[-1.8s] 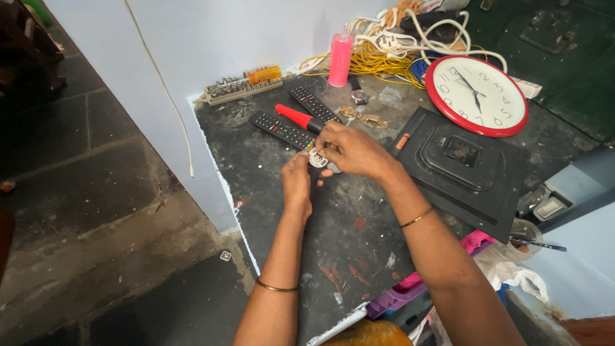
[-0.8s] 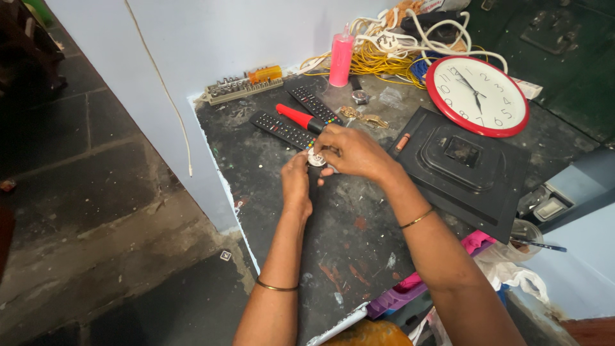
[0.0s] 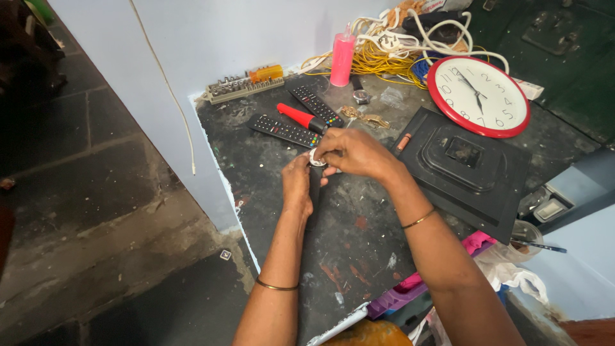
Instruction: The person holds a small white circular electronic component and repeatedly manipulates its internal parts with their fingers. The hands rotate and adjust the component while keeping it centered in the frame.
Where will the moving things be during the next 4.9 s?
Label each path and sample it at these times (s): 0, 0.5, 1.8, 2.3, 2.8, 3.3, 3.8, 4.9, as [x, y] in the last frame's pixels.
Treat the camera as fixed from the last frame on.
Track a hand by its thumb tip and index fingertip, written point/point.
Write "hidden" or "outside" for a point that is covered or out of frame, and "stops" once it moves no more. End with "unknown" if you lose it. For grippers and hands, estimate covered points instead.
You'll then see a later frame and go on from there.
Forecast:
right hand: [323, 160]/[317, 155] [322, 163]/[317, 160] [324, 152]/[323, 146] [325, 157]/[320, 153] [323, 156]/[322, 152] [333, 139]/[325, 137] [330, 143]/[323, 139] [325, 153]/[320, 146]

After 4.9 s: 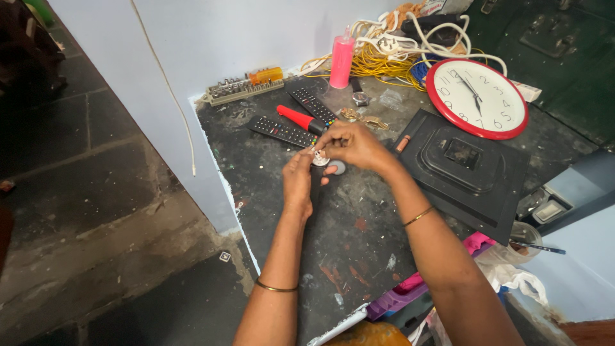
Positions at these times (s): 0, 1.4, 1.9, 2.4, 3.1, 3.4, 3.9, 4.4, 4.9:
left hand: [309, 152]/[319, 147] [310, 153]/[321, 148] [320, 155]/[323, 147] [321, 154]/[319, 144] [322, 156]/[318, 143] [322, 156]/[321, 144] [317, 153]/[323, 149] stops
right hand: [325, 154]/[319, 147] [325, 151]/[324, 145] [329, 144]/[328, 138] [326, 147]/[326, 132] [324, 147]/[325, 131] [324, 147]/[324, 131] [324, 151]/[321, 145] [322, 152]/[321, 148] [324, 156]/[321, 152]

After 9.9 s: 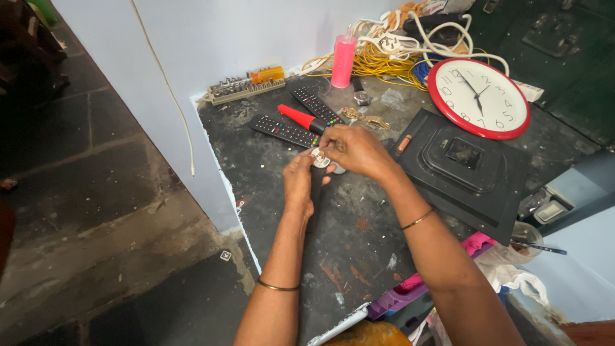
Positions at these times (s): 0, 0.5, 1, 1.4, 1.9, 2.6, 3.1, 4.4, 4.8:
open-backed wristwatch with black strap: [321, 159] [320, 158] [317, 153] [325, 154] [305, 150] [313, 153] stops
left hand: [311, 156]/[320, 148] [312, 155]/[320, 148] [317, 152]/[316, 143] [324, 165]/[322, 146] [304, 152]/[304, 144] [307, 155]/[313, 146] stops
right hand: [325, 152]/[325, 145] [326, 154]/[323, 148] [331, 149]/[329, 151] [328, 157]/[319, 155] [329, 149]/[319, 149] [329, 146]/[326, 145] [332, 140]/[327, 136] [333, 140]/[330, 135] [335, 136]/[331, 133]

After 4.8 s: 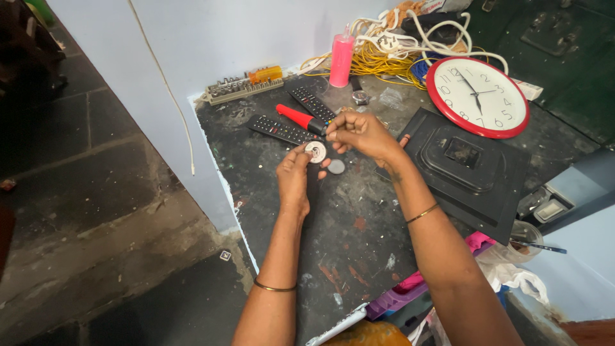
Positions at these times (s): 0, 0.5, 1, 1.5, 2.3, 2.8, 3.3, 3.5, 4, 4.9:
open-backed wristwatch with black strap: [315, 152] [309, 153] [302, 152] [303, 152] [319, 166] [318, 166] [315, 163] stops
left hand: [309, 153]/[315, 144] [308, 151]/[309, 146] [301, 148]/[303, 142] [297, 148]/[303, 141] [309, 160]/[320, 156] [307, 159]/[318, 155] [313, 157]/[312, 149] [316, 155]/[318, 152] [312, 156]/[317, 155] [307, 155]/[314, 155]
right hand: [333, 135]/[330, 132] [337, 132]/[330, 126] [338, 128]/[336, 124] [335, 131]/[335, 127] [325, 151]/[321, 150] [323, 158]/[316, 154] [322, 148]/[317, 149] [322, 149]/[318, 148] stops

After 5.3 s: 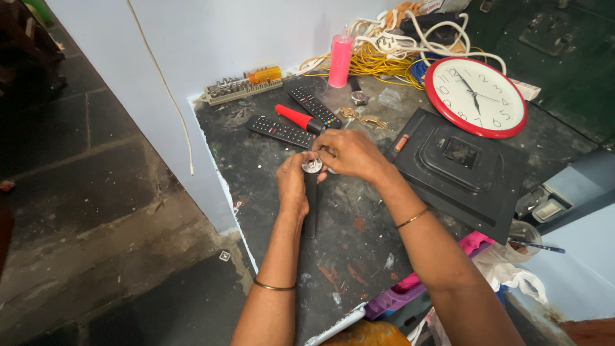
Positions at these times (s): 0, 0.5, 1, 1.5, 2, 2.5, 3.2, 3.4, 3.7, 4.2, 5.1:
left hand: [303, 155]/[314, 154] [302, 154]/[313, 154] [302, 153]/[308, 150] [302, 153]/[309, 150] [301, 153]/[308, 151] [301, 154]/[306, 152] [298, 152]/[302, 153] [300, 157]/[301, 152] [306, 157]/[304, 151] stops
right hand: [320, 154]/[317, 149] [320, 154]/[318, 149] [319, 156]/[319, 153] [318, 158]/[318, 155] [317, 161]/[317, 159] [323, 165]/[316, 163] [320, 178]/[315, 169] [320, 161]/[311, 158] [320, 159]/[314, 154] stops

